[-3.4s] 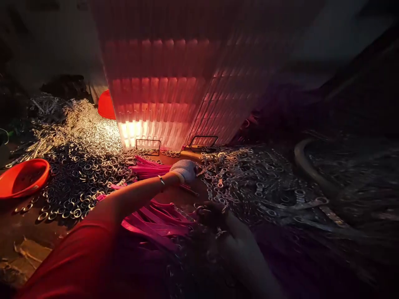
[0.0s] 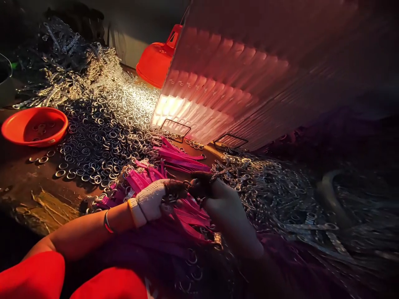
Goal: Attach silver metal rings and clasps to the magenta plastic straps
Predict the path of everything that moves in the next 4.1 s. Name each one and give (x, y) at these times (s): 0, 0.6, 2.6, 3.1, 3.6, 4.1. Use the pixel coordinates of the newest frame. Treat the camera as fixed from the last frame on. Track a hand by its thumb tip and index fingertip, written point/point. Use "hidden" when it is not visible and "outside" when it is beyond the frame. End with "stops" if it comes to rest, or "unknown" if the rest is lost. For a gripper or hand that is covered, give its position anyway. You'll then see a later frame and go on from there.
magenta plastic strap: hidden hidden (168, 175) (166, 173) (176, 166) (183, 169)
silver metal clasp: (188, 186) (192, 202) (203, 194) (191, 201) (198, 193) (196, 194)
right hand: (193, 191)/(188, 176) (202, 207)/(190, 197) unknown

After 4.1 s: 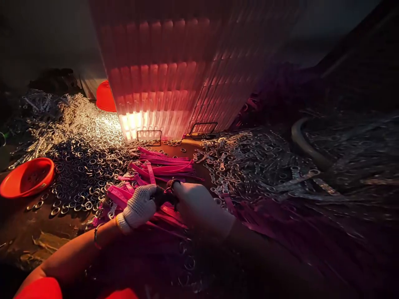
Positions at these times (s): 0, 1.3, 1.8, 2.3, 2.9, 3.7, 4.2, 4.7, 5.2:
magenta plastic strap: hidden hidden hidden hidden hidden hidden (189, 177) (167, 179) (140, 180)
silver metal clasp: hidden hidden hidden hidden (185, 222) (192, 219) (223, 203) (202, 194) (170, 200)
left hand: (167, 195)/(164, 202) (171, 186)/(175, 178) (170, 189)/(168, 195) (173, 201)/(173, 207) (177, 215)/(172, 226) (193, 226)/(182, 229) (188, 189)/(190, 192) unknown
right hand: (180, 196)/(174, 194) (275, 187)/(269, 187) unknown

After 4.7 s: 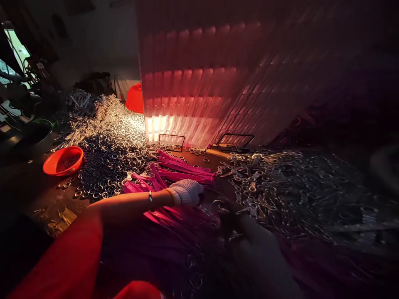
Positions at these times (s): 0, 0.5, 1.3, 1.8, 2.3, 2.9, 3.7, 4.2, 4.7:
magenta plastic strap: (184, 183) (156, 179) (162, 184) (176, 193) hidden hidden hidden hidden hidden
silver metal clasp: (221, 207) (184, 205) (183, 211) (231, 222) hidden hidden hidden hidden hidden
silver metal clasp: hidden hidden hidden hidden (320, 228) (183, 203) (193, 211) (204, 209) (201, 205)
right hand: (222, 222)/(209, 206) (197, 216)/(192, 218) (192, 224)/(188, 224) (259, 230)/(249, 224) (327, 238)/(307, 235) (186, 215)/(171, 195) (195, 218)/(185, 201) (207, 218)/(205, 221) (212, 223)/(203, 217)

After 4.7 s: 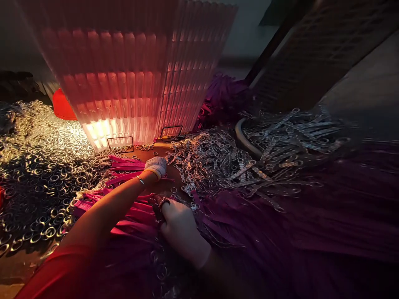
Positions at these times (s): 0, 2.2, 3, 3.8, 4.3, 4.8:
silver metal clasp: hidden hidden (202, 179) (155, 205) (169, 205) (171, 205)
left hand: (171, 168)/(166, 167) (109, 192)/(116, 188) (148, 202)/(156, 201) (153, 211)/(147, 218) (156, 182)/(155, 186) (182, 189)/(180, 188)
right hand: (167, 215)/(160, 213) (226, 186)/(222, 186) (208, 181)/(200, 181) (159, 214)/(151, 204) (174, 219)/(169, 220) (181, 228)/(170, 221)

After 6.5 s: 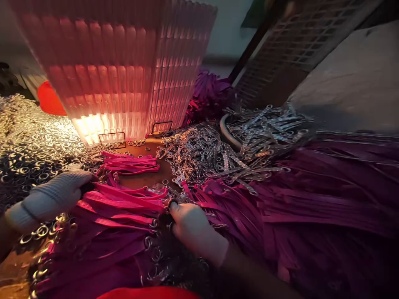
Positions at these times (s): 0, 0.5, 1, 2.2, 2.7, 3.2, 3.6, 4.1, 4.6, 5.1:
magenta plastic strap: hidden hidden hidden hidden hidden (142, 171) (142, 172) (105, 178) (110, 181) (120, 183)
silver metal clasp: hidden hidden hidden (151, 205) (163, 192) (154, 207) (162, 190) (139, 187) (143, 192) (145, 193)
right hand: (177, 218)/(171, 215) (228, 173)/(222, 173) unknown

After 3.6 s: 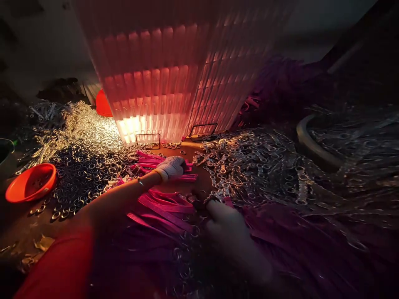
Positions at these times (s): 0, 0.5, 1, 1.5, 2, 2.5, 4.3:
magenta plastic strap: (175, 175) (138, 175) (143, 179) (151, 183) (152, 182) (148, 184) hidden
silver metal clasp: (197, 199) (171, 191) (175, 197) (176, 198) (177, 199) (174, 203) hidden
left hand: (183, 172)/(183, 174) (170, 187)/(161, 196) (169, 191)/(160, 204) (169, 206)/(172, 206) (168, 205)/(170, 209) (165, 209)/(167, 216) (174, 196)/(170, 198)
right hand: (205, 214)/(194, 209) (185, 202)/(177, 201) (182, 205)/(172, 198) (185, 205)/(179, 203) (184, 205)/(180, 202) (188, 214)/(180, 206) (266, 189)/(255, 187)

